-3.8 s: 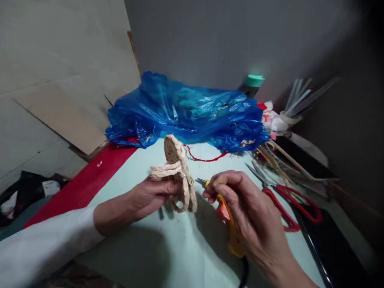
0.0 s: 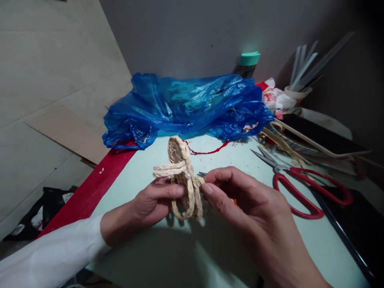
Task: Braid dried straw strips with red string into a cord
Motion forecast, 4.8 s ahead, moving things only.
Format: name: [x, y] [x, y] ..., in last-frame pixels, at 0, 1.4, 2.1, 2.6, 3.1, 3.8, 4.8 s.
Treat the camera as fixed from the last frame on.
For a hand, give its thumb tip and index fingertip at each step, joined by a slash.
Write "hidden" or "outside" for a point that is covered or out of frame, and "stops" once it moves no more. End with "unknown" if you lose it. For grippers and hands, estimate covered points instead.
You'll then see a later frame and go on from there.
left hand: [193, 189]/[193, 182] [197, 187]/[204, 174] [196, 185]/[200, 167] [197, 185]/[202, 173] [194, 183]/[199, 168] stops
right hand: [206, 185]/[202, 190] [215, 198]/[200, 193] [217, 194]/[202, 190] [214, 202]/[199, 192] [225, 198]/[208, 183] [212, 195]/[208, 215] [216, 212]/[199, 210]

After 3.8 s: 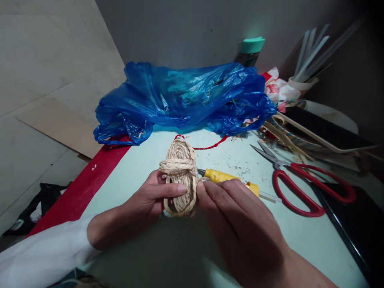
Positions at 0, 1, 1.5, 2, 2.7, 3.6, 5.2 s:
small woven straw sandal: [180, 176] [182, 175] [171, 162] [176, 168] [184, 176] [148, 140] [162, 155]
short straw scrap: hidden hidden [204, 181] [205, 185] [205, 184] [229, 182] hidden
left hand: [191, 186]/[197, 167] [187, 186]/[195, 166] [176, 175]/[175, 166] unknown
right hand: [208, 194]/[203, 216] [211, 214]/[194, 211] [214, 206]/[198, 194] [213, 184]/[204, 181] [211, 194]/[201, 196] [238, 188]/[233, 183] [287, 226]/[282, 238]

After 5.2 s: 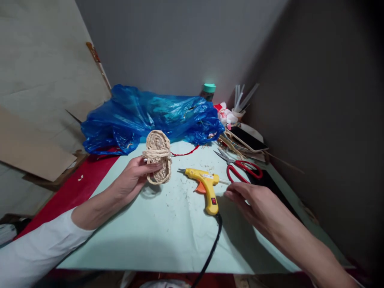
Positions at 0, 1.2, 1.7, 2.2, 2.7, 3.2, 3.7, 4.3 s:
small woven straw sandal: [158, 157] hidden [163, 156] [164, 159] [165, 161] [168, 163] [169, 164] [167, 159]
red-handled scissors: [238, 167] [246, 178] [203, 191] [200, 191] [201, 192] [202, 192] [204, 194] [206, 192]
short straw scrap: hidden [250, 174] [214, 211] [211, 205] [212, 203] [213, 202] stops
right hand: [231, 190]/[231, 199] [241, 177]/[238, 164] [200, 204]/[196, 175] [202, 199]/[191, 178] [204, 200]/[191, 179] [205, 197]/[192, 187] [210, 196]/[197, 189] [210, 195]/[205, 194]

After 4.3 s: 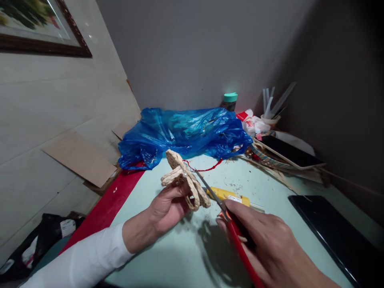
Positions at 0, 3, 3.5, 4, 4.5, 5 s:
small woven straw sandal: [185, 178] [87, 170] [93, 164] [104, 168] [90, 174] [102, 178]
red-handled scissors: [230, 222] [220, 182] stops
left hand: [194, 187]/[189, 178] [73, 175]/[80, 169] [81, 176]/[87, 163] [97, 182]/[99, 166] [84, 190]/[84, 174] [93, 192]/[96, 175]

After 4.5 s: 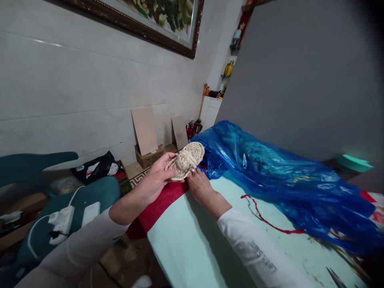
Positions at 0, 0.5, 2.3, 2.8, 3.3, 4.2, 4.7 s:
small woven straw sandal: [186, 161] [185, 166] [183, 180] stops
right hand: [189, 178]/[186, 174] [130, 262]/[125, 248] unknown

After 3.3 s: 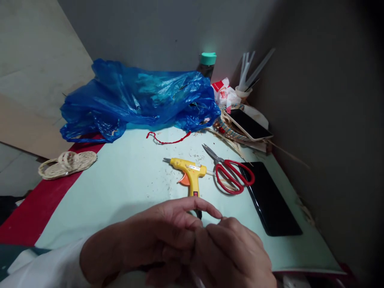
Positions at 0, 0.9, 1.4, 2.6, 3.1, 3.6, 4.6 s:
yellow hot glue gun: [190, 170] [190, 170] [189, 172] [184, 173] [187, 176] [181, 174] outside
left hand: [196, 240]/[218, 220] [175, 193]/[179, 201] [200, 196]/[189, 192] [179, 196]/[173, 203] [182, 210]/[179, 208] [175, 205]/[176, 212] outside/[22, 225]
right hand: [200, 236]/[196, 244] [247, 279]/outside [266, 246]/[246, 244] [225, 188]/[225, 188] [184, 196]/[179, 184] [174, 197]/[176, 179] [88, 219]/[99, 201]

